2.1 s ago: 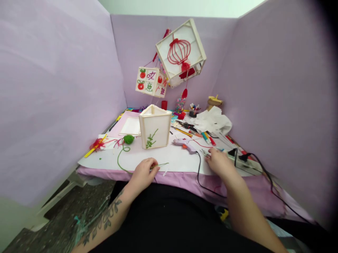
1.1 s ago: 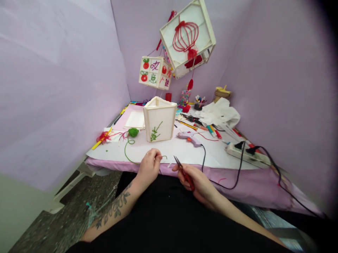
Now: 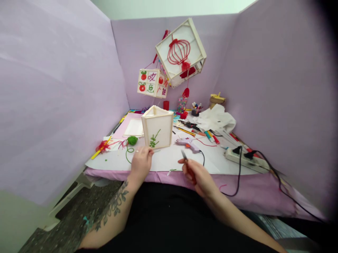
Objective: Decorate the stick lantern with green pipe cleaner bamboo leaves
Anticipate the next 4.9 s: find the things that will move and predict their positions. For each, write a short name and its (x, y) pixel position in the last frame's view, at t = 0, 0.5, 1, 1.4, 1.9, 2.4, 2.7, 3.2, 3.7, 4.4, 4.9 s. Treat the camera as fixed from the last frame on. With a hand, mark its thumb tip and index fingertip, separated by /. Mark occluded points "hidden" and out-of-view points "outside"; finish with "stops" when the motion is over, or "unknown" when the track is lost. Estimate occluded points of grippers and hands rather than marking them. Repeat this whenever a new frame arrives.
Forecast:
orange-handled thread snips: (189, 167) (211, 152) (215, 157) stops
short green yarn piece: (173, 170) (173, 170) (173, 170) (181, 163) (181, 164) (180, 165) (179, 167) (184, 163) (184, 160) (178, 167) (174, 167)
left hand: (151, 154)/(153, 154) (170, 166)/(170, 168) (169, 172)/(170, 172) (166, 170)/(168, 171) (151, 181)/(153, 186) (152, 207)/(153, 205) (183, 191)/(196, 206) unknown
right hand: (188, 158)/(181, 161) (207, 153)/(205, 150) (177, 170)/(176, 171) (183, 166)/(184, 168) (184, 167)/(185, 169) (183, 167)/(184, 169) (183, 168)/(184, 171) (183, 163)/(186, 167) (185, 163)/(186, 165) (178, 170)/(181, 172) (170, 171)/(174, 175)

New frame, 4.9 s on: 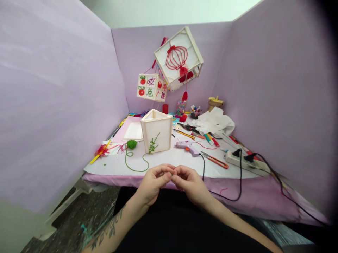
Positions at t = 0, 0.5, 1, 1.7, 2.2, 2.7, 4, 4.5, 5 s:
short green yarn piece: (174, 171) (170, 172) (170, 176) hidden hidden (174, 181) (173, 177) stops
left hand: (175, 173)/(174, 174) (170, 169)/(169, 169) (171, 169)/(170, 171) (175, 176)/(171, 181) (175, 184)/(173, 188) (174, 183)/(175, 182) (171, 180)/(173, 180) (169, 176)/(168, 182) (174, 182)/(177, 181)
right hand: (170, 175)/(174, 179) (170, 176)/(172, 177) (175, 176)/(170, 178) (173, 175)/(174, 176) (172, 184)/(174, 183) (175, 178)/(177, 179) (175, 176)/(177, 177) (176, 177)/(179, 178) (176, 183)/(178, 173)

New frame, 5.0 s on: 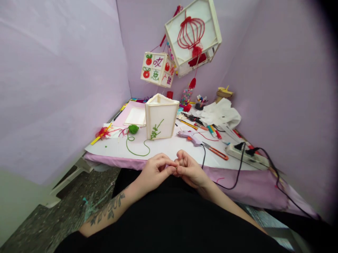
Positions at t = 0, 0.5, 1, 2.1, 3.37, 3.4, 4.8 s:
triangular stick lantern with bamboo design: (162, 118) (162, 118) (162, 118) (162, 118) (162, 118) (162, 118) (169, 120)
left hand: (175, 168)/(178, 167) (168, 158)/(168, 163) (170, 159)/(169, 164) (170, 163)/(175, 161) (169, 163)/(174, 162) (169, 163)/(174, 162) (143, 153)/(144, 155)
right hand: (177, 169)/(180, 159) (173, 162)/(175, 160) (174, 163)/(174, 166) (174, 162)/(175, 166) (173, 163)/(174, 167) (173, 163)/(174, 166) (177, 90)/(176, 95)

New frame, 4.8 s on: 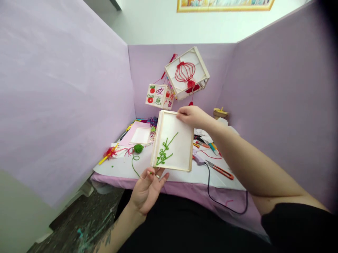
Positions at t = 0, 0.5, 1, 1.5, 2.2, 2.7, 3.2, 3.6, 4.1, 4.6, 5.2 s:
triangular stick lantern with bamboo design: (173, 141) (180, 133) (173, 148) (169, 151) (170, 152) (166, 149) stops
lilac hot glue gun: (199, 156) (199, 156) (199, 156) (199, 156) (194, 153) (192, 152) (198, 140) (189, 167) (177, 177) stops
left hand: (151, 173)/(151, 174) (148, 142)/(146, 145) (151, 171)/(150, 173) (150, 172)/(149, 177) (150, 174)/(149, 179) (148, 172)/(147, 175) (148, 172)/(148, 175) (149, 172)/(149, 175) (152, 173)/(151, 176) stops
right hand: (179, 116)/(178, 119) (188, 114)/(187, 116) (179, 125)/(180, 125) (178, 128)/(174, 125) (183, 140)/(182, 143) (191, 158)/(196, 155) (203, 143)/(204, 149) (186, 179)/(186, 182) (178, 182)/(182, 183) stops

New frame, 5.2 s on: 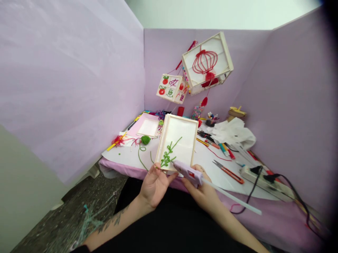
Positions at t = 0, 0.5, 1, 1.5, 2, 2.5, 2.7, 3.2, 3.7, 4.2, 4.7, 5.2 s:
lilac hot glue gun: (189, 173) (189, 173) (189, 173) (189, 174) (218, 152) (200, 160) stops
short green yarn piece: (159, 169) (159, 169) (159, 168) hidden hidden hidden hidden (163, 168) (164, 167) (164, 166) (165, 165) (168, 164)
left hand: (160, 166)/(158, 168) (160, 167)/(158, 169) (160, 167)/(158, 169) (160, 166)/(159, 169) (157, 164)/(156, 166) (158, 164)/(157, 166) (161, 164)/(160, 166) (165, 169)/(163, 166) (165, 168)/(165, 167) stops
right hand: (184, 176)/(189, 179) (184, 176)/(188, 179) (184, 176)/(187, 178) (187, 179)/(189, 183) (207, 153)/(207, 154) (202, 154)/(205, 155) (178, 168)/(173, 168) (167, 169)/(163, 168) (167, 169)/(162, 168) (166, 170)/(164, 171) (169, 169)/(166, 170) (169, 167)/(168, 172)

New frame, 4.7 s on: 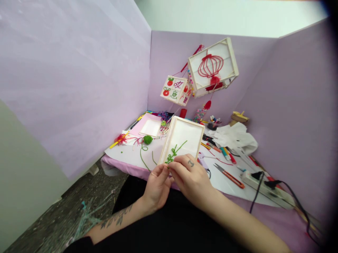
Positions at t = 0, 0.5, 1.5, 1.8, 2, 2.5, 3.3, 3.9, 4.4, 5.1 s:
short green yarn piece: (168, 165) (171, 164) (175, 163) stops
left hand: (168, 166)/(169, 166) (168, 166)/(170, 166) (164, 165)/(165, 159) (161, 163)/(166, 159) stops
right hand: (173, 168)/(169, 169) (173, 167)/(172, 172) (181, 163)/(179, 165) (179, 163)/(177, 164) (179, 162)/(177, 163) (177, 162)/(177, 161) (179, 161)/(176, 162) (179, 162)/(176, 162) (182, 166)/(178, 164) (181, 161)/(178, 163)

